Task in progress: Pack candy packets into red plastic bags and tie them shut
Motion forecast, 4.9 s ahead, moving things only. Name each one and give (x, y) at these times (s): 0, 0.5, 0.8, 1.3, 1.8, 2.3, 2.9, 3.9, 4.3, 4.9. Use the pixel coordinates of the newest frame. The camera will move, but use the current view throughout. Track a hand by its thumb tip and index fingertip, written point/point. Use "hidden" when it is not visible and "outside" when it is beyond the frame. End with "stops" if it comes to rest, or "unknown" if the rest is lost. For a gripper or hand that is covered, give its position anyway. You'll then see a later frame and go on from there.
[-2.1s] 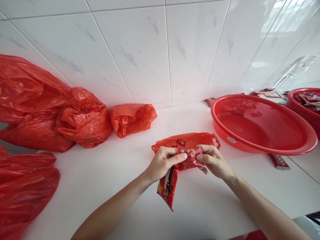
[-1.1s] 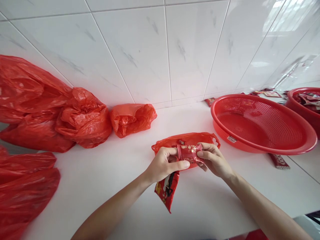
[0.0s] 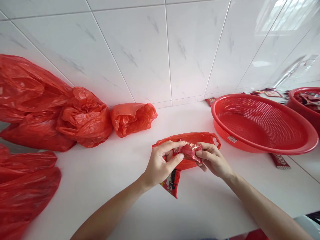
dark red candy packet with gold lettering: (190, 151) (190, 152) (190, 151) (189, 142) (188, 142) (188, 142) (188, 145) (188, 144) (188, 144) (187, 148)
red candy packet with bride and groom picture: (171, 182) (171, 178) (168, 180) (171, 173) (173, 171) (175, 172) (170, 168) (174, 170) stops
left hand: (182, 154)/(186, 145) (181, 151)/(184, 147) (181, 153)/(184, 148) (179, 148)/(182, 142) (178, 147)/(183, 142) (180, 147)/(184, 142) (178, 144)/(181, 145) (178, 145)/(180, 149) stops
right hand: (196, 152)/(198, 159) (195, 154)/(197, 160) (195, 154)/(195, 159) (194, 151)/(199, 153) (196, 147)/(199, 153) (196, 145)/(199, 153) (194, 147)/(197, 155) (196, 145)/(196, 153) (196, 144)/(197, 153) (196, 146)/(196, 149)

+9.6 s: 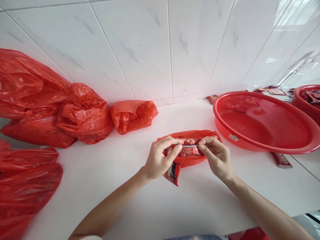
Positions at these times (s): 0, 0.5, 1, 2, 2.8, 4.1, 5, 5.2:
red candy packet with bride and groom picture: (173, 173) (173, 174) (173, 174) (173, 173) (172, 173) (166, 165) (182, 151) (184, 149)
left hand: (181, 145)/(184, 146) (181, 145)/(185, 145) (182, 145)/(185, 146) (182, 146)/(184, 146) (181, 145)/(184, 146) (173, 137)/(176, 138) (178, 140)/(180, 139) (178, 140)/(180, 139)
right hand: (200, 144)/(200, 146) (200, 144)/(199, 146) (199, 144)/(199, 146) (200, 144)/(199, 146) (200, 144)/(199, 146) (200, 141)/(200, 143) (188, 149)/(190, 157) (193, 146)/(193, 154)

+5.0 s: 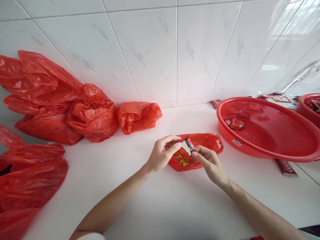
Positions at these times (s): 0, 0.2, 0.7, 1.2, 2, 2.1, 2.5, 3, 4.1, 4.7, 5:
red candy packet with bride and groom picture: (185, 153) (187, 151) (192, 145) (193, 148) (193, 148) (192, 145) hidden hidden hidden hidden hidden
open red plastic bag: (196, 148) (196, 148) (196, 148) (196, 148) (196, 148) (196, 148) (189, 152) (186, 152) (188, 147) (186, 148) (182, 150)
left hand: (182, 142)/(183, 141) (182, 142)/(184, 141) (185, 145)/(186, 149) (190, 149)/(190, 147) (189, 147)/(189, 154) (187, 146)/(188, 147) (169, 149)/(168, 156) (163, 157)/(156, 153) (160, 144)/(172, 144) (162, 140)/(171, 140) (161, 152)/(164, 141)
right hand: (192, 151)/(193, 159) (196, 148)/(197, 157) (200, 144)/(196, 147) (200, 149)/(197, 151) (196, 152)/(192, 148) (198, 148)/(198, 149) (201, 146)/(197, 145) (188, 160)/(185, 152) (200, 145)/(193, 144) (199, 146)/(196, 144) (200, 148)/(199, 140)

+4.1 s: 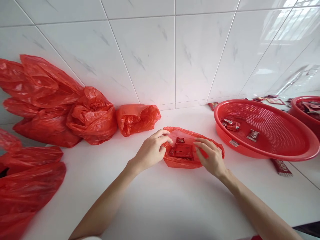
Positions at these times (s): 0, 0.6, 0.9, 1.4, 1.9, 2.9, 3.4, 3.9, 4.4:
open red plastic bag: (187, 148) (185, 149) (182, 151) (181, 138) (185, 143) (188, 144) (184, 135) stops
maroon candy packet with white picture: hidden hidden hidden hidden hidden hidden (212, 129) (184, 148) (183, 150)
left hand: (159, 146)/(171, 146) (162, 142)/(171, 142) (160, 154)/(163, 143) (150, 139)/(153, 120) (152, 154)/(162, 127) (159, 153)/(164, 128) (169, 139)/(171, 130) (183, 146)/(182, 152) (181, 147)/(181, 155)
right hand: (198, 147)/(191, 145) (198, 148)/(195, 146) (199, 149)/(198, 141) (205, 140)/(205, 127) (205, 142)/(207, 124) unknown

